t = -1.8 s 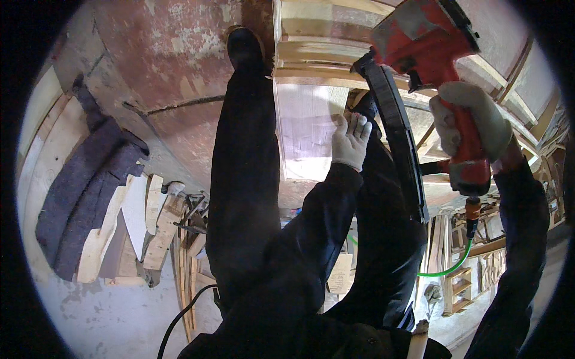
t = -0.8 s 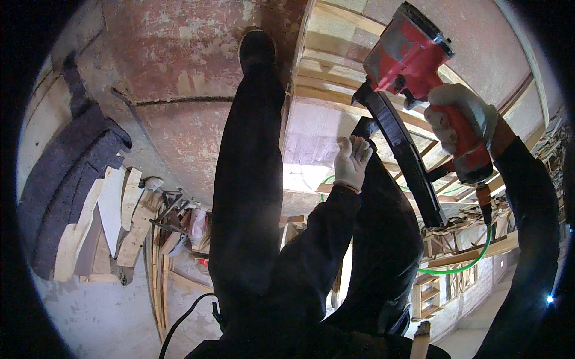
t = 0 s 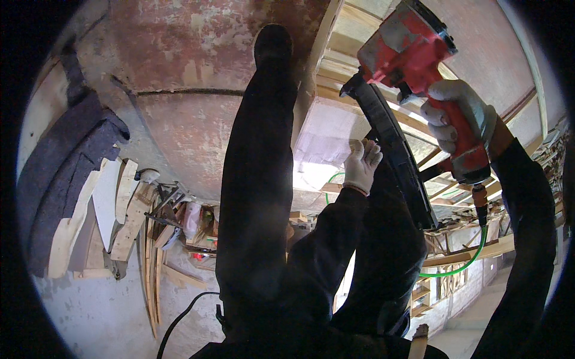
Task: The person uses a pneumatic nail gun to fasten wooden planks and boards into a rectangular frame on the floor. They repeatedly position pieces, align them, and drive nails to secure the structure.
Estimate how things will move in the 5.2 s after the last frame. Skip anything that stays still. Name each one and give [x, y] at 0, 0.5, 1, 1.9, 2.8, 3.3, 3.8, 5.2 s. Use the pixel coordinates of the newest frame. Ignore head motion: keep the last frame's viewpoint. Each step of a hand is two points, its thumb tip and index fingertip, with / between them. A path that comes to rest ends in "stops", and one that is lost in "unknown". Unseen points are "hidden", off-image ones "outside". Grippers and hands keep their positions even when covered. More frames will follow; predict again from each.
red pneumatic nail gun: [418, 76] [408, 72] [512, 236] [280, 247] [238, 242] [207, 223] [210, 243] [168, 276]
green air hose: [458, 270] [455, 272] [415, 302] [276, 186] [283, 200] [247, 152] [320, 204] [210, 207]
left hand: [358, 141]/[366, 140] [358, 140]/[367, 142] [342, 121]/[349, 127] [273, 171]/[272, 166] [233, 201]/[224, 193] [201, 117]/[190, 110] [266, 166]/[252, 156] [252, 204]/[244, 201]
right hand: [434, 85]/[433, 104] [422, 82]/[424, 100] [486, 248]/[481, 254] [267, 251]/[258, 250] [229, 247]/[243, 240] [196, 223]/[195, 220] [198, 253]/[209, 252] [168, 277]/[165, 281]

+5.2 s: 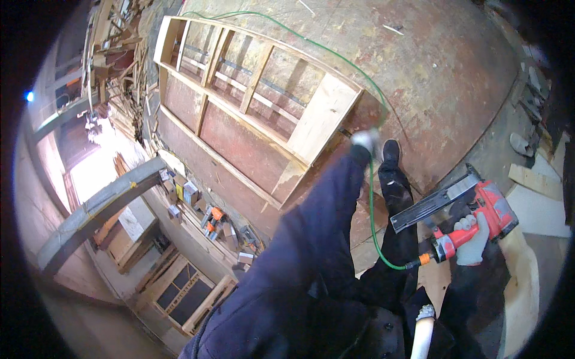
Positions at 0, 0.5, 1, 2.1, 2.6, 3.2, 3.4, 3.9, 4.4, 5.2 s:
red pneumatic nail gun: [472, 214] [398, 202] [370, 147] [363, 151] [354, 159] [341, 179] [338, 179] [339, 180] [359, 184] [428, 104]
green air hose: [372, 184] [210, 235] [302, 183] [279, 189] [269, 201] [261, 221] [262, 224] [262, 226] [264, 172] [267, 186]
left hand: [374, 131]/[378, 138] [166, 165]/[156, 161] [298, 128]/[292, 122] [304, 129]/[297, 125] [303, 128]/[298, 126] [296, 142]/[288, 132] [296, 142]/[288, 132] [297, 142]/[288, 132] [286, 176]/[285, 170] [297, 239]/[292, 241]
right hand: [481, 211]/[476, 221] [407, 198]/[403, 207] [374, 144]/[372, 153] [367, 150]/[366, 159] [359, 158]/[357, 165] [345, 178]/[345, 188] [342, 179]/[341, 188] [342, 179]/[334, 179] [367, 180]/[363, 191] [431, 96]/[434, 109]

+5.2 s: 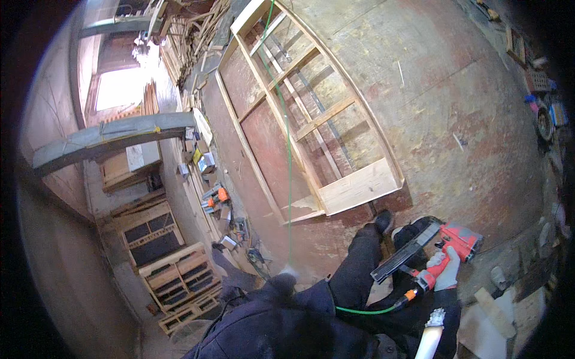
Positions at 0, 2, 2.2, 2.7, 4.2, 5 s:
red pneumatic nail gun: [445, 250] outside outside outside [201, 48] [222, 60]
green air hose: [289, 215] outside outside outside [193, 18] [206, 38]
left hand: [293, 270]/[288, 269] [241, 30]/[244, 35] [203, 32]/[205, 37] outside [243, 45]/[248, 43] [245, 48]/[251, 45]
right hand: [452, 245]/[446, 256] outside outside outside [200, 45]/[201, 43] [219, 60]/[216, 57]

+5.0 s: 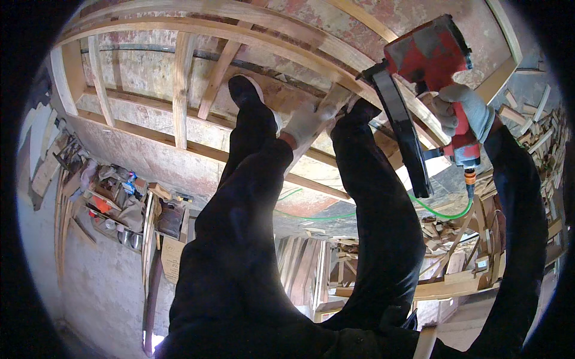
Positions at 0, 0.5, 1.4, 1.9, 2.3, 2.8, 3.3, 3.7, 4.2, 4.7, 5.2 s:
red pneumatic nail gun: [429, 79] [428, 77] [423, 63] [421, 62] [419, 61] [420, 63] [421, 67] [420, 65] [419, 46] outside outside
green air hose: [440, 215] [442, 211] [451, 193] [451, 192] [450, 192] [449, 193] [448, 196] [450, 201] [451, 229] [334, 156] [296, 137]
left hand: [337, 108]/[333, 112] [333, 111]/[327, 116] [335, 110]/[330, 116] [336, 111]/[328, 119] [321, 131]/[315, 128] [319, 131]/[315, 129] [319, 131]/[313, 130] [320, 129]/[308, 125] [189, 64]/[174, 59] [190, 37]/[192, 34] [190, 40]/[191, 38]
right hand: [444, 89]/[453, 106] [441, 88]/[452, 104] [439, 73]/[454, 88] [437, 73]/[451, 88] [437, 73]/[452, 87] [436, 71]/[450, 87] [435, 74]/[449, 88] [435, 74]/[448, 85] [441, 58]/[454, 78] outside outside

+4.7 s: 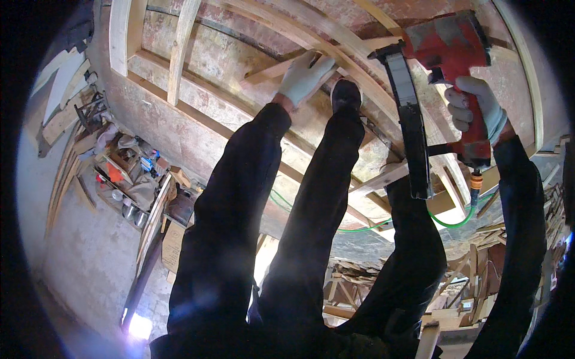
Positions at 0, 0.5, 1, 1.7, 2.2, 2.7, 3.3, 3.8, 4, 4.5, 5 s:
red pneumatic nail gun: [445, 74] [425, 60] [416, 48] [415, 48] [417, 49] [418, 48] [418, 48] [479, 91] [524, 114] hidden hidden
green air hose: [445, 224] [438, 214] [440, 203] [440, 195] [441, 196] [443, 197] [444, 200] [472, 268] [478, 314] hidden hidden
left hand: [331, 67]/[324, 60] [334, 72]/[322, 64] [323, 93]/[304, 82] [323, 94]/[306, 84] [323, 94]/[306, 81] [321, 95]/[300, 76] [314, 99]/[297, 81] [298, 149]/[284, 133] [296, 153]/[294, 148] [240, 87]/[253, 88] [201, 8]/[216, 4]
right hand: [460, 78]/[460, 90] [436, 63]/[436, 78] [426, 51]/[435, 67] [427, 49]/[415, 60] [430, 49]/[439, 68] [431, 46]/[446, 69] [432, 46]/[437, 66] [479, 106]/[485, 118] [521, 150]/[526, 160] unknown

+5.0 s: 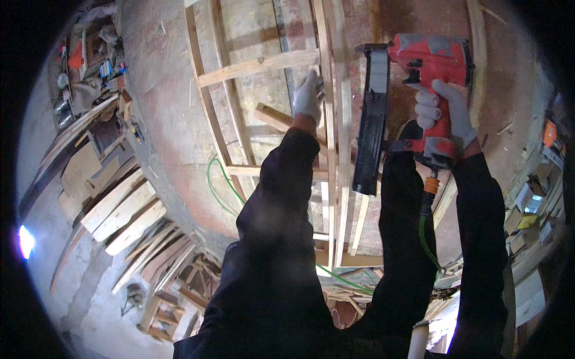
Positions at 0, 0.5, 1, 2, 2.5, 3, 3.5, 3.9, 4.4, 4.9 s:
red pneumatic nail gun: [424, 83] [395, 80] [391, 77] [390, 79] [390, 82] [391, 82] [428, 91] [348, 59] [467, 143] hidden
green air hose: [429, 253] [431, 227] [430, 226] [421, 229] [419, 233] [423, 233] [415, 238] [436, 225] [213, 166] [206, 180]
left hand: [311, 71]/[318, 73] [314, 63]/[319, 63] [313, 64]/[318, 65] [317, 115]/[328, 124] [322, 114]/[322, 123] [314, 113]/[327, 124] [323, 115]/[332, 118] [314, 120]/[328, 118] [281, 202]/[282, 200] [267, 272]/[274, 270]
right hand: [434, 80]/[432, 95] [405, 75]/[385, 80] [400, 72]/[378, 75] [398, 74]/[396, 87] [397, 78]/[380, 86] [398, 78]/[378, 85] [420, 80]/[419, 88] [352, 83]/[362, 87] [467, 157]/[475, 156] [374, 246]/[392, 239]

